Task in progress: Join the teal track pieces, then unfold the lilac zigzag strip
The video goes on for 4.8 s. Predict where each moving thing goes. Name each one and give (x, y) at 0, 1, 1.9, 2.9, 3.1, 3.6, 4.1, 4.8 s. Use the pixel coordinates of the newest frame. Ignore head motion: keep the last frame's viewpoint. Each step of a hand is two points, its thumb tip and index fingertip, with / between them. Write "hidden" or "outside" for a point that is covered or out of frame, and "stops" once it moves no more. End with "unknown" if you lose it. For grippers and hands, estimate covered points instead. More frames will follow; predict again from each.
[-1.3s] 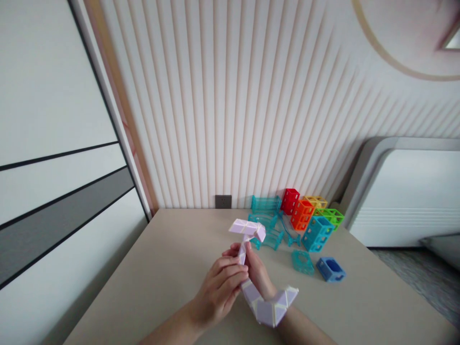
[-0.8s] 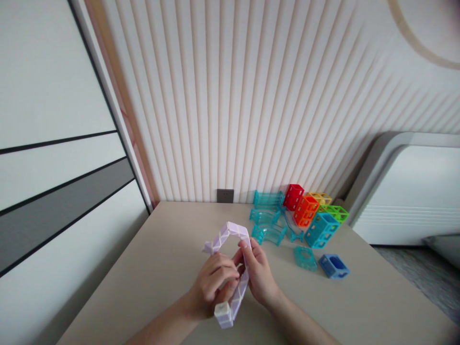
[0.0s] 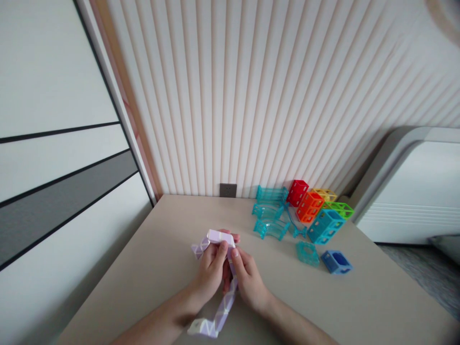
lilac zigzag snake puzzle strip: (231, 257) (212, 232) (204, 223) (177, 237) (177, 232) (176, 233) (181, 231) (182, 229)
left hand: (224, 240)/(229, 235) (201, 227)/(201, 220) (215, 234)/(214, 229) (223, 240)/(211, 232) (223, 240)/(211, 232) (224, 240)/(213, 232) (220, 239)/(210, 231) (224, 239)/(214, 234)
right hand: (232, 248)/(221, 262) (243, 238)/(235, 251) (234, 250)/(226, 253) (235, 249)/(228, 253) (229, 252)/(225, 254) (234, 254)/(231, 249) (243, 240)/(228, 253) (231, 252)/(234, 248)

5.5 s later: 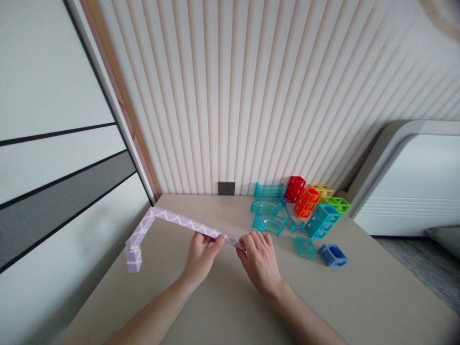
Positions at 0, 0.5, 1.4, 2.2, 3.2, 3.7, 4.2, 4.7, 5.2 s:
lilac zigzag snake puzzle strip: (180, 220) (200, 206) (208, 239) (224, 238) (252, 254) (270, 237) (269, 242) (274, 257) (268, 263)
left hand: (226, 235)/(219, 236) (214, 227)/(208, 214) (173, 209)/(185, 210) (192, 214)/(194, 207) (212, 228)/(216, 221) (221, 248)/(227, 235) (218, 244)/(227, 226) (208, 227)/(214, 221) (210, 227)/(215, 220)
right hand: (242, 241)/(242, 246) (231, 244)/(228, 249) (223, 285)/(222, 274) (241, 250)/(227, 268) (237, 253)/(234, 232) (260, 236)/(250, 235) (245, 243)/(249, 236) (247, 254)/(255, 245) (245, 254)/(244, 247)

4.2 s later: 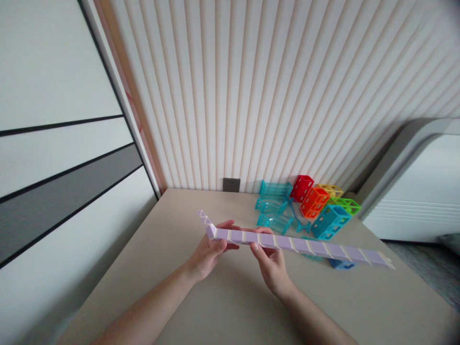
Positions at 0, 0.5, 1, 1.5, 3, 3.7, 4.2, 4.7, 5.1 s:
lilac zigzag snake puzzle strip: (277, 241) (281, 257) (276, 262) (269, 268) (279, 267) (291, 249) (279, 268) (295, 246) (295, 233)
left hand: (225, 241)/(233, 223) (214, 223)/(220, 218) (217, 223)/(221, 216) (219, 224)/(217, 219) (221, 226)/(223, 220) (220, 230)/(222, 229) (224, 228)/(223, 221) (227, 236)/(229, 225) (227, 246)/(232, 235)
right hand: (252, 241)/(255, 234) (254, 252)/(262, 244) (252, 252)/(251, 245) (245, 256)/(245, 251) (248, 252)/(249, 243) (257, 245)/(258, 236) (244, 256)/(249, 246) (256, 243)/(259, 235) (263, 232)/(261, 231)

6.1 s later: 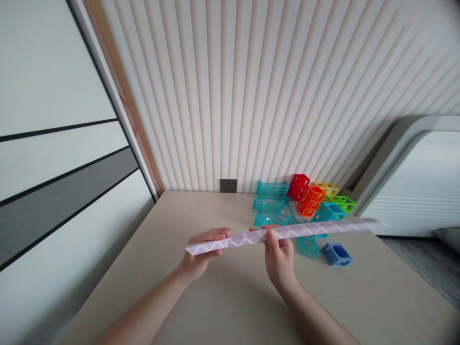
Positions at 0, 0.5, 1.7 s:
lilac zigzag snake puzzle strip: (280, 233) (293, 243) (359, 296)
left hand: (220, 251)/(223, 238) (209, 236)/(213, 231) (284, 299)/(285, 291)
right hand: (267, 230)/(261, 231) (269, 238)/(259, 233) (331, 284)/(331, 308)

